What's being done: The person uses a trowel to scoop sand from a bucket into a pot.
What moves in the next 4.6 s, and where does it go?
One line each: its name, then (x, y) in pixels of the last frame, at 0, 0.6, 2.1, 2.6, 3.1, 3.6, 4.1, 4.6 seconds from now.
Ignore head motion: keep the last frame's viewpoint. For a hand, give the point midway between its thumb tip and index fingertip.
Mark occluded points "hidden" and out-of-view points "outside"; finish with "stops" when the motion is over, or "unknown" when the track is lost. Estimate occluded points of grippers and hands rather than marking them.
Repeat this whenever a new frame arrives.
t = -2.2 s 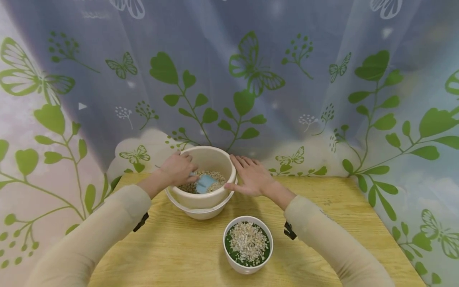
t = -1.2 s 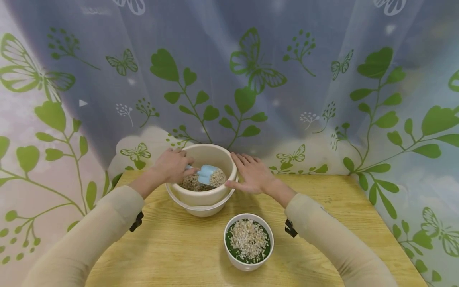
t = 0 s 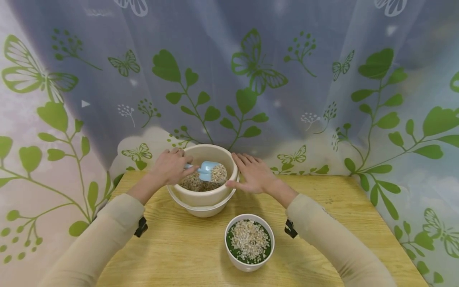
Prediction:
light blue plastic trowel: (206, 171) (204, 171) (210, 182) (218, 193) (225, 207) (228, 215) (232, 219) (235, 224)
left hand: (198, 163) (194, 163) (198, 174) (207, 183) (212, 194) (216, 201) (220, 204) (223, 209)
right hand: (230, 166) (232, 167) (249, 194) (254, 208) (261, 221) (261, 224) stops

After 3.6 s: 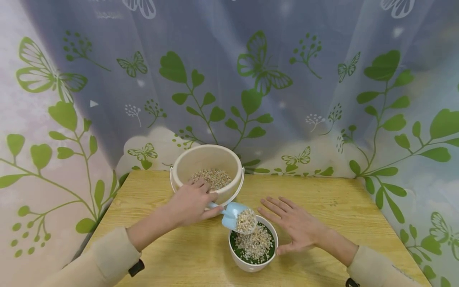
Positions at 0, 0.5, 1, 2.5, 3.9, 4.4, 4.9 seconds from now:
light blue plastic trowel: (232, 215) (236, 219) (239, 224) (239, 231) (232, 223) (232, 217) (231, 215)
left hand: (220, 201) (224, 204) (227, 209) (228, 214) (222, 204) (223, 198) (220, 196)

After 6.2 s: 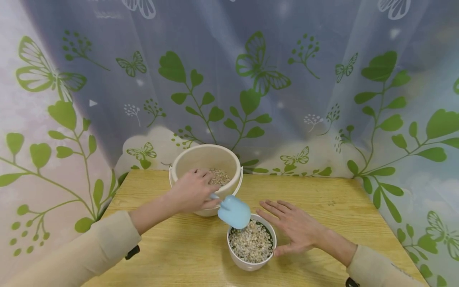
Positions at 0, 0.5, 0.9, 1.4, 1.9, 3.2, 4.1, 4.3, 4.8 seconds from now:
light blue plastic trowel: (232, 210) (225, 195) (214, 181) (205, 170) (201, 170) (196, 168) (192, 170) (193, 172) (196, 176)
left hand: (220, 192) (211, 181) (200, 168) (192, 161) (190, 158) (190, 157) (190, 156) (191, 157) (194, 161)
right hand: (263, 225) (260, 214) (254, 199) (242, 184) (235, 174) (232, 165) (232, 166) unknown

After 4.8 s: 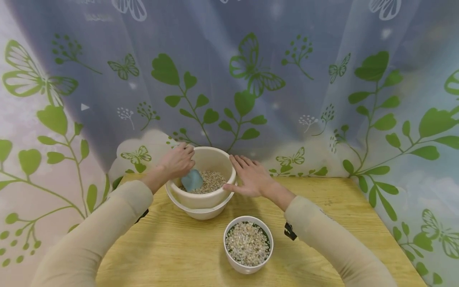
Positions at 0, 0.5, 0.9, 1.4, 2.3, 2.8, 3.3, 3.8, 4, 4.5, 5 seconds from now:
light blue plastic trowel: (191, 179) (192, 180) (193, 182) (193, 183) (194, 184) (197, 184) (200, 185) (202, 184) (203, 184) (205, 180) (204, 178)
left hand: (190, 164) (191, 165) (192, 169) (191, 171) (191, 175) (194, 175) (198, 175) (199, 175) (199, 175) (200, 172) (197, 170)

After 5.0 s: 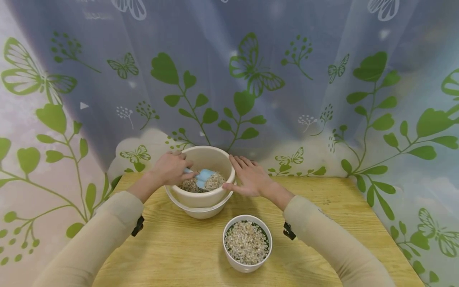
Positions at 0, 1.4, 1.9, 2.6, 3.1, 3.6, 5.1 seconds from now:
light blue plastic trowel: (203, 177) (201, 174) (200, 175) (199, 175) (199, 176) (205, 181) (230, 214)
left hand: (196, 169) (193, 167) (191, 167) (188, 170) (188, 170) (196, 174) (218, 200)
right hand: (227, 167) (227, 168) (231, 171) (238, 179) (246, 185) (251, 190) (261, 225)

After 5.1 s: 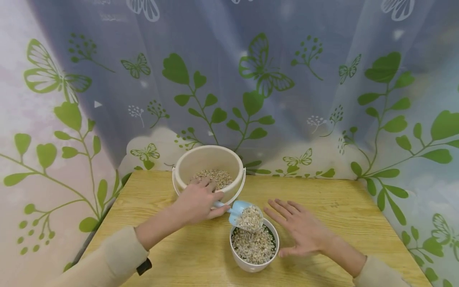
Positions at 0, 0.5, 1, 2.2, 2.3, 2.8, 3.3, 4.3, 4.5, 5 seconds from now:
light blue plastic trowel: (237, 213) (241, 222) (242, 222) (249, 223) (249, 222) (245, 220) (242, 218) (229, 219) (227, 220) (224, 219)
left hand: (226, 199) (231, 209) (231, 210) (235, 209) (235, 209) (232, 207) (228, 206) (214, 206) (212, 206) (209, 206)

